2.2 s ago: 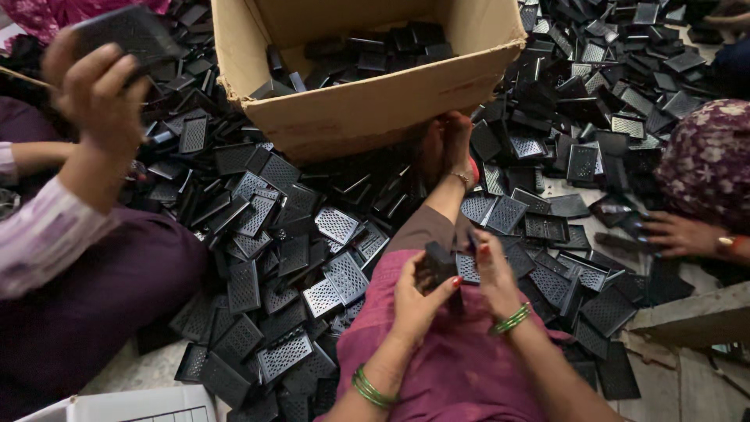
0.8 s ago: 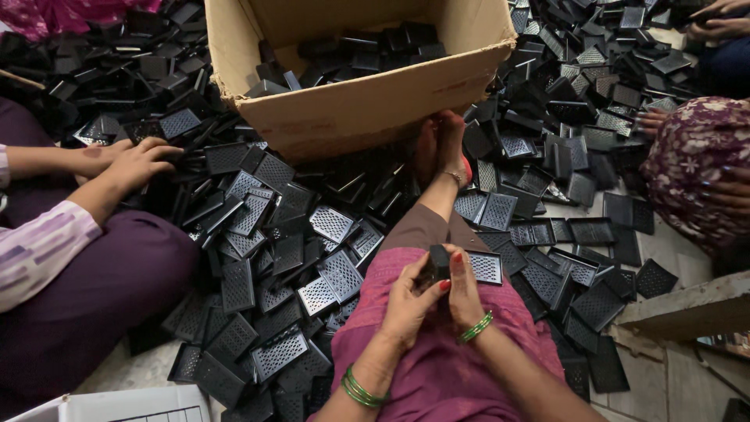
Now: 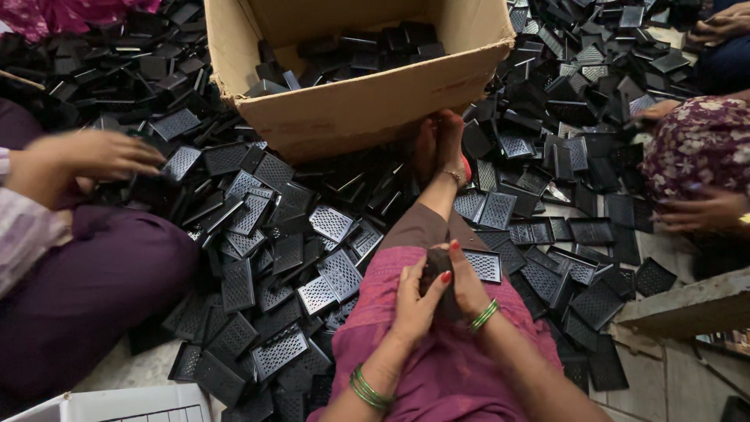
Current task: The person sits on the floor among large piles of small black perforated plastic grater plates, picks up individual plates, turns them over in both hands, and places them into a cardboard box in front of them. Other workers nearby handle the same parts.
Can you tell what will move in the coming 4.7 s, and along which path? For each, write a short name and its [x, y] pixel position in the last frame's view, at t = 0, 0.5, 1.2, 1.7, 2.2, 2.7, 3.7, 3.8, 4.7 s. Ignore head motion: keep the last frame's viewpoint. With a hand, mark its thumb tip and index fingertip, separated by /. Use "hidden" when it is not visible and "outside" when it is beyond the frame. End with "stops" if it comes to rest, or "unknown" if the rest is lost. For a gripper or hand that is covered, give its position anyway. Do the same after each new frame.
black perforated plastic plate: [437, 279] [440, 282] [436, 278] [418, 275] hidden hidden hidden hidden hidden
black perforated plastic plate: [444, 279] [446, 282] [439, 278] [421, 276] hidden hidden hidden hidden hidden
shiny perforated plastic plate: [482, 265] [482, 265] [482, 265] [482, 265] [483, 258] [484, 252] [493, 245] [488, 242] [498, 260]
black perforated plastic plate: hidden hidden hidden hidden hidden [359, 236] [427, 265] [428, 259] [442, 276]
left hand: [446, 277]/[433, 254] [436, 272]/[432, 253] [428, 269]/[426, 267] [398, 261]/[398, 266] outside [366, 246]/[354, 238] [425, 259]/[416, 255] [441, 264]/[417, 246] [453, 289]/[430, 250]
right hand: [461, 244]/[435, 252] [462, 247]/[433, 248] [456, 251]/[450, 248] [451, 256]/[446, 245] [452, 276]/[448, 250] [448, 267]/[485, 231] [456, 251]/[440, 238] stops

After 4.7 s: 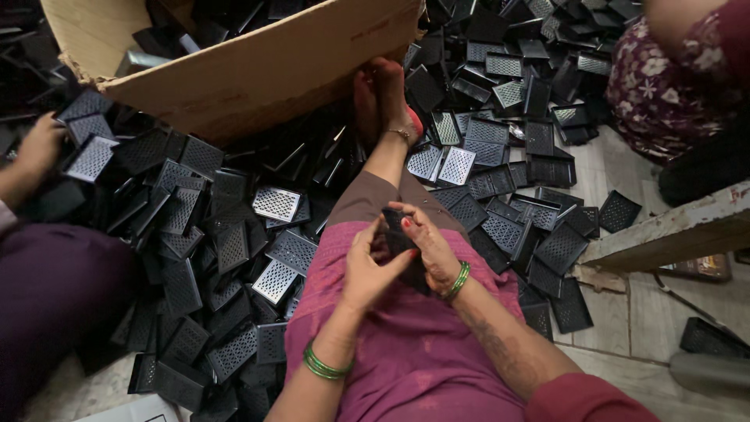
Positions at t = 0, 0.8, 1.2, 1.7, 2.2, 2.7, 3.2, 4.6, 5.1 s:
shiny perforated plastic plate: [409, 243] [426, 236] stops
black perforated plastic plate: [397, 243] [404, 256] [382, 226] [379, 221] [392, 217] [393, 225] [390, 226] [390, 254] [391, 89]
black perforated plastic plate: hidden [485, 185] [488, 181] [392, 217] [400, 217] [399, 225] [397, 225] [394, 252] [393, 87]
left hand: [410, 255]/[383, 217] [401, 254]/[376, 217] [396, 238]/[365, 200] [387, 237]/[359, 201] [397, 246]/[379, 202] [396, 247]/[380, 207] [400, 247]/[380, 209] [356, 213]/[360, 229] [355, 207]/[366, 210]
right hand: [405, 222]/[392, 208] [476, 163]/[496, 155] [507, 170]/[504, 160] [391, 239]/[386, 197] [406, 219]/[392, 190] [408, 222]/[391, 192] [411, 223]/[390, 200] [411, 273]/[406, 244] [429, 105]/[419, 110]

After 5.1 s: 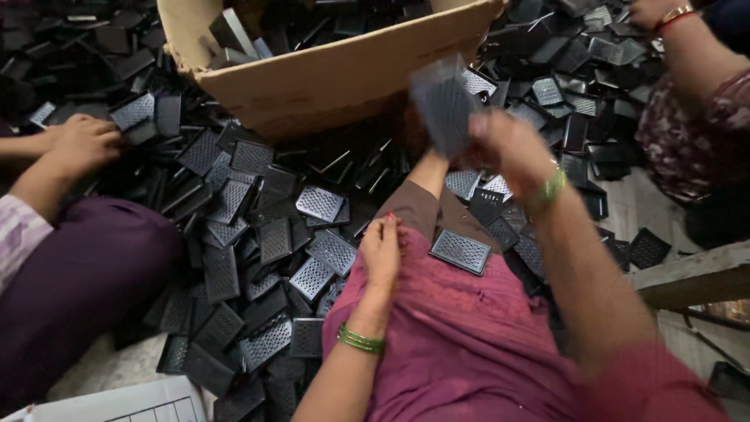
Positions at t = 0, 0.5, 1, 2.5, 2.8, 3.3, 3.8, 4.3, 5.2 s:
shiny perforated plastic plate: [461, 251] [445, 253] [453, 242] [411, 241] [408, 230] [423, 245] [409, 229] hidden hidden
black perforated plastic plate: [277, 188] [277, 188] [276, 185] [404, 236] [410, 227] [427, 244] [412, 228] hidden hidden
left hand: [389, 217]/[398, 222] [394, 227]/[395, 228] [289, 192]/[246, 173] [385, 237]/[395, 218] [403, 235]/[410, 218] [413, 233]/[404, 223] [363, 209]/[362, 215] [356, 238]/[318, 216] [254, 282]/[216, 281]
right hand: [481, 127]/[469, 131] [429, 239]/[438, 210] [446, 256]/[465, 219] [401, 239]/[402, 215] [413, 233]/[408, 208] [443, 215]/[435, 217] [427, 236]/[422, 223] [416, 63]/[427, 28] [509, 266]/[515, 235]

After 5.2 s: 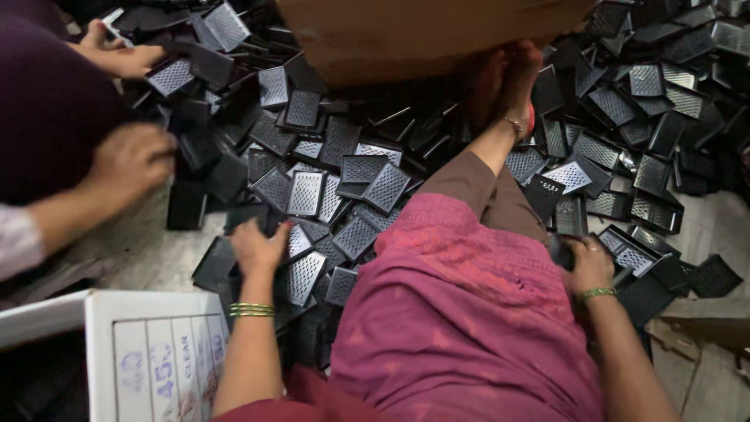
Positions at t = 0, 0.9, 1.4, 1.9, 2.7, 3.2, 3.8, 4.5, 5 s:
black perforated plastic plate: hidden [260, 280] [270, 251] [439, 232] [467, 241] [470, 246] [472, 255] [465, 244] [465, 238]
black perforated plastic plate: [560, 251] [537, 233] [530, 227] [522, 221] [481, 244] [486, 249] [481, 257] [476, 247] [479, 246]
left hand: [289, 226]/[255, 218] [274, 282]/[245, 276] [291, 252]/[253, 239] [443, 226]/[431, 196] [474, 269]/[466, 222] [477, 276]/[468, 226] [475, 280]/[470, 231] [479, 267]/[476, 230] [473, 251]/[473, 228]
right hand: [547, 263]/[562, 233] [519, 235]/[542, 235] [519, 207]/[539, 232] [523, 230]/[529, 227] [481, 283]/[484, 235] [481, 289]/[492, 234] [484, 297]/[482, 240] [468, 286]/[485, 233] [464, 278]/[489, 226]

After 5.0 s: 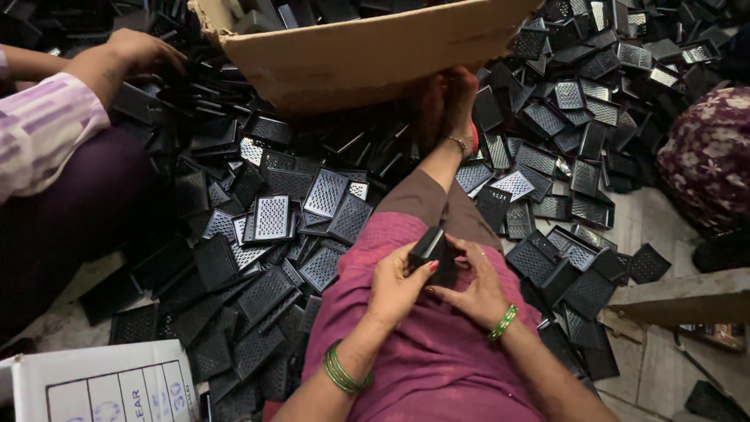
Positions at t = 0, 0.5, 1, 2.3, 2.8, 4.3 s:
black perforated plastic plate: [427, 252] [431, 257] [430, 263] [435, 263] [436, 264] [436, 269]
left hand: [435, 264]/[433, 242] [433, 264]/[431, 248] [439, 276]/[433, 245] [447, 290]/[437, 246] [451, 292]/[438, 247] [451, 300]/[434, 249]
right hand: [430, 291]/[448, 238] [435, 296]/[453, 240] [443, 304]/[449, 247] [455, 313]/[453, 256] stops

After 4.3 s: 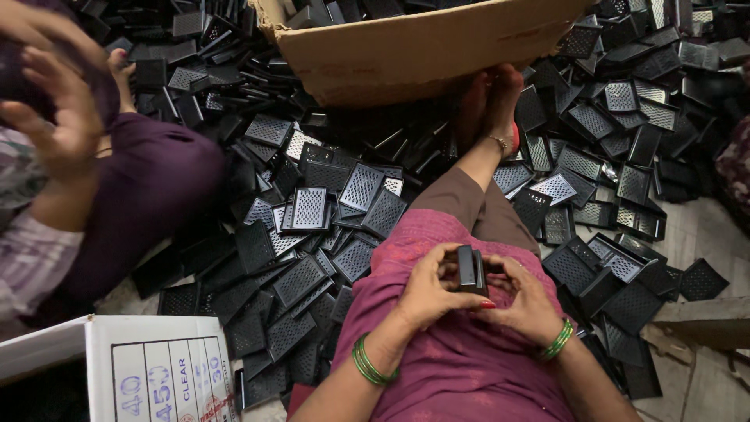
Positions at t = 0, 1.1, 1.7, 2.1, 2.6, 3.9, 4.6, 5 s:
black perforated plastic plate: [466, 270] [472, 268] [483, 271] [468, 263] [470, 266] hidden hidden hidden
black perforated plastic plate: hidden hidden hidden hidden hidden hidden [323, 138] [359, 171]
black perforated plastic plate: hidden hidden hidden hidden hidden hidden [575, 281] [537, 249]
left hand: [481, 301]/[466, 249] [473, 275]/[479, 256] [473, 261]/[464, 259] [448, 244]/[445, 251] [449, 244]/[446, 251] [435, 246]/[424, 237] [324, 169]/[326, 157] [355, 192]/[352, 187]
right hand: [478, 316]/[484, 259] [461, 292]/[482, 252] [507, 259]/[499, 259] [476, 283]/[479, 270] [473, 286]/[481, 275] [561, 231]/[573, 222] [561, 276]/[586, 262] [546, 270]/[543, 248]

